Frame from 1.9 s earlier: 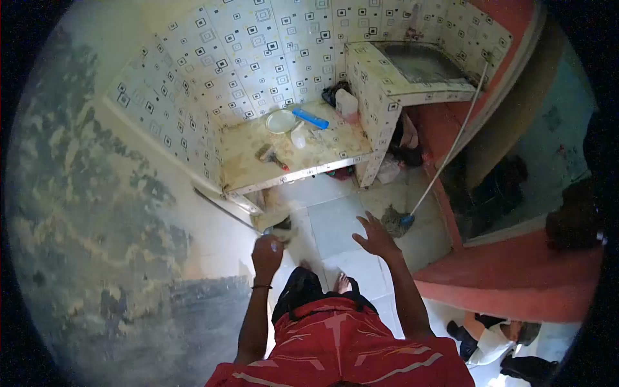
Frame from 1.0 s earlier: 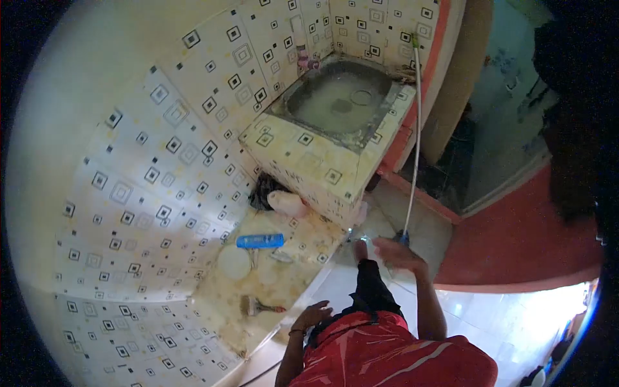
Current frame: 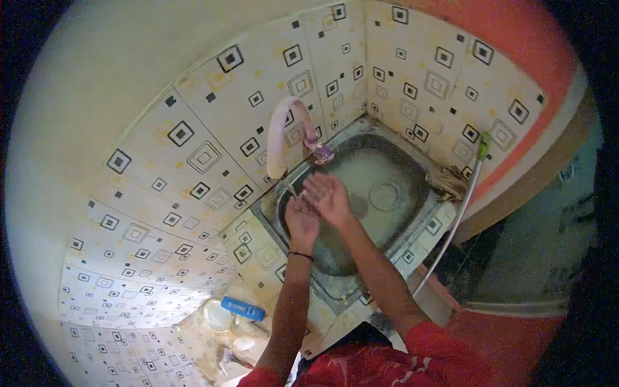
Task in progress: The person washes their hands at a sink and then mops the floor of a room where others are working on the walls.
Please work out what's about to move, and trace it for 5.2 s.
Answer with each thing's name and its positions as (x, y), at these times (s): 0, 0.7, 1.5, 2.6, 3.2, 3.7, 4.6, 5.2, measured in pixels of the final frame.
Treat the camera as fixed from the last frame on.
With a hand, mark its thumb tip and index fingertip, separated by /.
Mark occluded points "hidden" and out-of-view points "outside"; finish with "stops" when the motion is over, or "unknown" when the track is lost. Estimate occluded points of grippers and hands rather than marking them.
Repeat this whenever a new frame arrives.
left hand: (292, 199)/(303, 190) (288, 199)/(296, 195) (294, 198)/(301, 193) (311, 200)/(302, 190) (319, 207)/(309, 192) (318, 204)/(310, 189) (283, 198)/(292, 193) (299, 201)/(308, 197)
right hand: (331, 176)/(317, 175) (311, 186)/(295, 189) (318, 181)/(310, 183) (306, 184)/(298, 188) (297, 207)/(300, 209) (299, 196)/(301, 198) (313, 189)/(299, 190) (294, 203)/(298, 201)

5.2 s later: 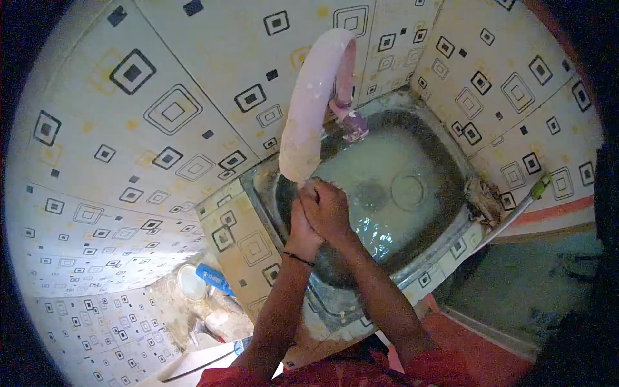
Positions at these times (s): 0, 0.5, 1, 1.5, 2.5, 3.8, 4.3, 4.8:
left hand: (308, 184)/(322, 181) (313, 177)/(330, 167) (291, 176)/(314, 160) (319, 176)/(312, 171) (321, 182)/(312, 174) (320, 194)/(316, 179) (313, 189)/(316, 178) (321, 192)/(319, 180)
right hand: (302, 189)/(307, 185) (328, 169)/(340, 155) (318, 177)/(310, 173) (306, 184)/(303, 181) (302, 212)/(306, 205) (325, 173)/(310, 174) stops

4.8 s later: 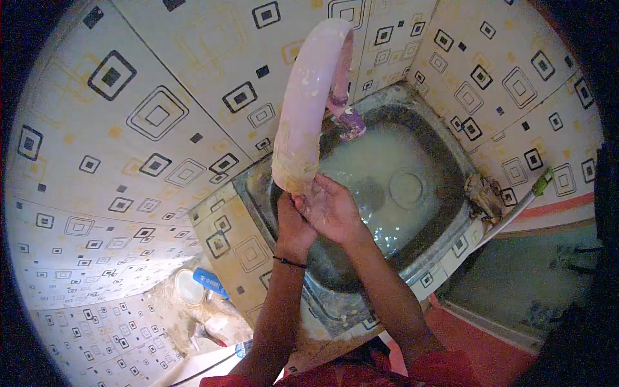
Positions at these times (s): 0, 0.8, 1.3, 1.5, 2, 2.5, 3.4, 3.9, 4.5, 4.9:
left hand: (318, 194)/(315, 181) (300, 181)/(318, 174) (311, 177)/(318, 173) (327, 181)/(313, 164) (310, 183)/(307, 181) (329, 187)/(324, 175) (418, 167)/(406, 161) (410, 168)/(401, 161) (290, 186)/(285, 188) (243, 238)/(226, 210)
right hand: (323, 173)/(307, 178) (302, 190)/(304, 193) (319, 176)/(317, 173) (332, 176)/(343, 149) (304, 190)/(309, 156) (325, 188)/(306, 185) (385, 173)/(366, 158) (365, 163)/(344, 151) (256, 227)/(245, 211) (218, 209)/(206, 199)

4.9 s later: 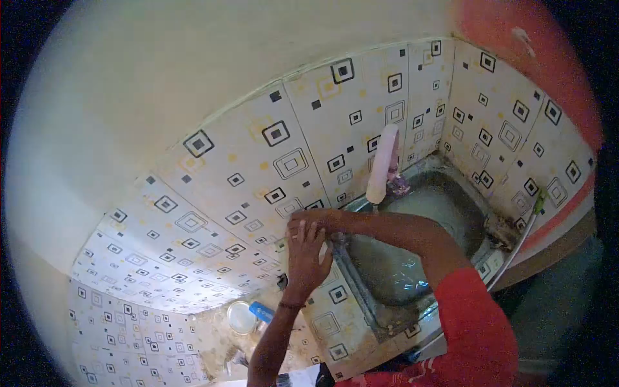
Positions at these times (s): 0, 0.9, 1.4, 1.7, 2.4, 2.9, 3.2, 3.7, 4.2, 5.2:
string mop with green-tipped handle: (508, 263) (508, 263) (508, 263) (508, 263) (485, 309) (432, 339) outside outside outside outside
left hand: (329, 249)/(322, 229) (394, 231)/(388, 218) (380, 251)/(378, 231) (360, 301)/(357, 288) (381, 317)/(382, 306) (418, 366)/(410, 331) outside outside outside outside
right hand: (307, 236)/(299, 229) (324, 226)/(318, 218) (360, 214)/(356, 207) (392, 175)/(395, 168) (516, 248)/(527, 241) (429, 343)/(440, 331) (363, 382)/(371, 375) outside outside outside

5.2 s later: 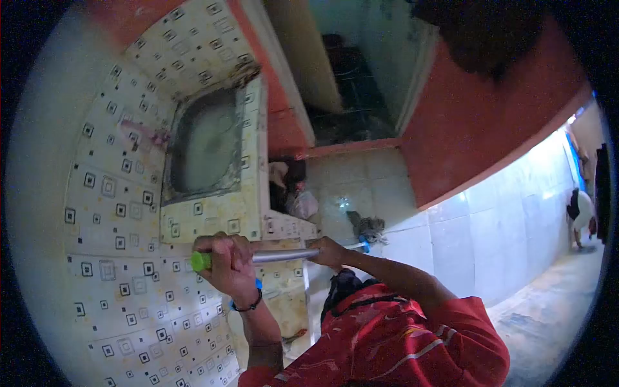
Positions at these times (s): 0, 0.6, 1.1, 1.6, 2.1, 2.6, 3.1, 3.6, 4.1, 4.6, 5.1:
string mop with green-tipped handle: (311, 253) (481, 258) (407, 272) (375, 255) (375, 259) (432, 276) (531, 315) (547, 312) (557, 275) (570, 256) (584, 244)
left hand: (217, 243)/(222, 247) (522, 243)/(509, 236) (385, 294)/(373, 285) (319, 269)/(318, 261) (318, 294)/(323, 285) (442, 342)/(446, 325) unknown
right hand: (306, 260)/(310, 254) (403, 249)/(403, 246) (366, 261)/(368, 256) (350, 256)/(355, 255) (352, 263)/(356, 258) (384, 270)/(385, 266) (450, 293)/(448, 291) (497, 304)/(496, 305) (511, 284)/(510, 284) (529, 267)/(528, 268) (549, 254)/(546, 257)

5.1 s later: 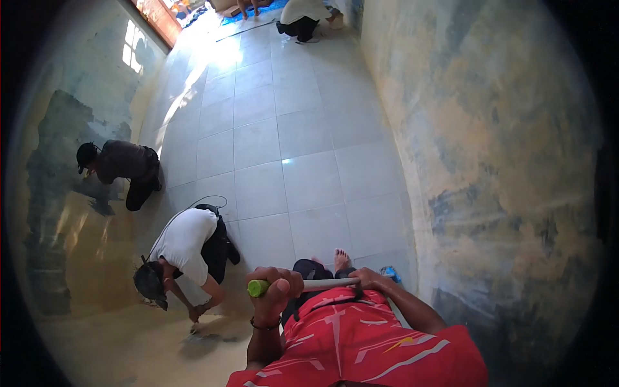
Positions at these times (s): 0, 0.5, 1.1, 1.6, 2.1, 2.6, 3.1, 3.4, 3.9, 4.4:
string mop with green-tipped handle: (350, 282) (277, 156) (195, 51) (168, 36) (160, 40) (151, 31) (131, 41) (130, 43) (138, 42) (130, 40)
left hand: (283, 282)/(278, 296) (207, 101)/(204, 118) (142, 24)/(145, 28) (141, 19)/(141, 24) (147, 22)/(147, 25) (137, 19)/(136, 22) (125, 27)/(123, 29) (132, 28)/(131, 30) (139, 40)/(138, 41) (138, 45)/(138, 46)
right hand: (350, 288)/(354, 284) (307, 190)/(307, 188) (222, 86)/(224, 86) (187, 56)/(187, 56) (174, 52)/(178, 52) (162, 45)/(164, 44) (138, 53)/(140, 52) (134, 51)/(134, 51) (137, 26)/(132, 31) (133, 21)/(131, 22)

